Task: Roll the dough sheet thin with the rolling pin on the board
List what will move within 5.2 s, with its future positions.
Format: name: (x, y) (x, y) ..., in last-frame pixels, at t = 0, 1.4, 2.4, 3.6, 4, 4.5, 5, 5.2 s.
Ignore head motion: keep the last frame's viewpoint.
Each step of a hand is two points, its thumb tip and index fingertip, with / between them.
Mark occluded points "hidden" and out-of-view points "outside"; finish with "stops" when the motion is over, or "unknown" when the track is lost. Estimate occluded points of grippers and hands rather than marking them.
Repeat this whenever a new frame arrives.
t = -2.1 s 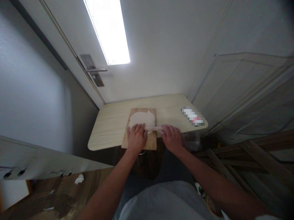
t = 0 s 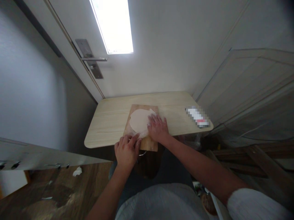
wooden rolling pin: (143, 134) (137, 131) (137, 126) (133, 122) (134, 121) (135, 123) stops
left hand: (140, 140)/(138, 135) (133, 130)/(130, 125) (136, 124)/(131, 120) (131, 119)/(128, 117) (137, 121)/(131, 116) (138, 122)/(131, 117) (134, 121)/(129, 118) (133, 120)/(129, 118)
right hand: (149, 125)/(148, 117) (141, 118)/(141, 110) (137, 113)/(139, 107) (133, 107)/(136, 106) (134, 107)/(137, 106) (139, 112)/(138, 107) stops

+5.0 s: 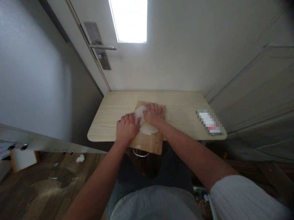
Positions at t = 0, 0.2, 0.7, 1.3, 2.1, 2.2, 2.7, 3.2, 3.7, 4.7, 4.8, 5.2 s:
wooden rolling pin: (140, 122) (140, 121) (139, 118) (137, 116) (136, 113) (136, 113) (136, 111) (136, 111) (136, 111) (137, 114) (138, 114) (139, 118)
left hand: (140, 119)/(134, 116) (138, 118)/(134, 115) (136, 116)/(134, 115) (133, 114)/(133, 114) (139, 114)/(134, 115) (139, 114)/(133, 115) (135, 111)/(133, 115) (134, 110)/(132, 114) (133, 111)/(131, 114) (133, 113)/(132, 113) (134, 113)/(132, 113) (134, 114)/(133, 109)
right hand: (145, 111)/(145, 105) (144, 110)/(145, 105) (143, 108)/(144, 103) (140, 105)/(142, 103) (138, 99)/(141, 100) (137, 98)/(141, 100) (137, 96)/(140, 99) (136, 95)/(140, 97) (137, 97)/(140, 98) (141, 104)/(142, 99) (142, 105)/(143, 99) (144, 109)/(146, 103)

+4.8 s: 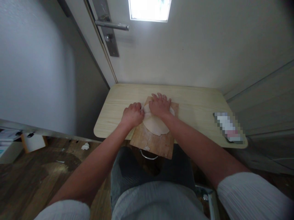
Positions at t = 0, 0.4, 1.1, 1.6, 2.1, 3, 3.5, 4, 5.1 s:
wooden rolling pin: (147, 111) (148, 116) (150, 126) (152, 136) (153, 135) (159, 116) (160, 114) (161, 120) (159, 133)
left hand: (143, 110)/(141, 109) (144, 111)/(141, 105) (147, 118)/(144, 111) (152, 135)/(152, 126) (151, 139)/(153, 131) (158, 120)/(157, 114) (156, 109)/(154, 102) (157, 114)/(158, 107) (163, 128)/(162, 118)
right hand: (152, 101)/(153, 94) (155, 106)/(156, 99) (159, 115)/(162, 107) (163, 133)/(167, 121) (168, 140)/(170, 132) (167, 110)/(168, 102) (168, 111)/(168, 103) (169, 114)/(170, 107) (170, 129)/(174, 118)

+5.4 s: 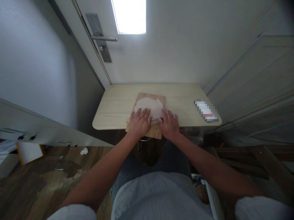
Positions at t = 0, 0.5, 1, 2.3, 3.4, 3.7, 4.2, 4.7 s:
wooden rolling pin: (150, 122) (150, 124) (151, 123) (166, 117) (157, 114) (159, 113) (163, 110) (164, 108)
left hand: (152, 118)/(151, 111) (152, 125)/(153, 117) (149, 128)/(152, 121) (168, 101)/(168, 98) (157, 104)/(158, 100) (161, 100)/(162, 96) (165, 95)/(164, 93) (168, 88)/(165, 89)
right hand: (159, 119)/(162, 110) (162, 126)/(163, 116) (163, 129)/(164, 120) (172, 125)/(176, 130) (164, 122)/(168, 127) (165, 120)/(171, 124) (167, 115)/(173, 121) (171, 112)/(175, 119)

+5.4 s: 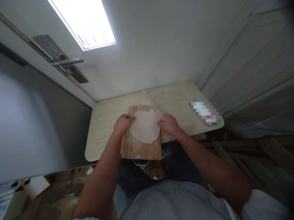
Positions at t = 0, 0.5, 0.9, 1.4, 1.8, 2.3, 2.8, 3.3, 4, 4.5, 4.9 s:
wooden rolling pin: (154, 106) (150, 112) (149, 117) (149, 129) (149, 130) (150, 130) (150, 127) (151, 123) (150, 123) (151, 132) (155, 139)
flat dough sheet: (145, 126) (145, 129) (141, 135) stops
left hand: (134, 118)/(130, 121) (133, 124)/(132, 124) (127, 138)/(125, 138) (127, 134)/(127, 134) (134, 121)/(134, 118) (145, 119)/(142, 113) (145, 113)/(143, 109) (144, 107)/(143, 105) (144, 107)/(142, 105) (144, 124)/(141, 116) (145, 124)/(144, 119)
right hand: (159, 122)/(161, 121) (158, 127)/(159, 126) (157, 130)/(160, 130) (158, 135)/(166, 135) (158, 136)/(166, 136) (157, 133)/(165, 131) (158, 128)/(165, 128) (158, 121)/(164, 124) (159, 121)/(164, 126) (158, 137)/(164, 135) (167, 145)/(172, 142)

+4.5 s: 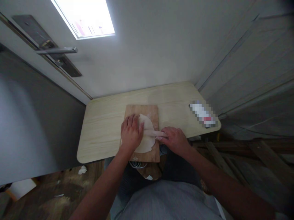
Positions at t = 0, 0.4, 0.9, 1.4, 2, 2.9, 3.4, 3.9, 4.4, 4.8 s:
wooden rolling pin: (149, 133) (154, 141) (154, 138) (135, 143) (135, 142) (133, 138) (133, 135) (130, 129) (131, 130) (132, 140)
left hand: (143, 125)/(140, 117) (144, 125)/(143, 120) (149, 141)/(146, 133) (129, 151)/(129, 144) (130, 146)/(129, 143) (131, 141)/(125, 141) (129, 137)/(124, 139) (124, 127)/(119, 128) (123, 130)/(118, 128) (128, 146)/(123, 141)
right hand: (157, 138)/(162, 136) (167, 147)/(171, 144) (162, 145)/(165, 140) (141, 127)/(144, 122) (140, 125)/(141, 117) (137, 117)/(141, 113) (134, 114)/(139, 111) (131, 109)/(136, 108) (132, 112)/(137, 110) (137, 125)/(143, 116)

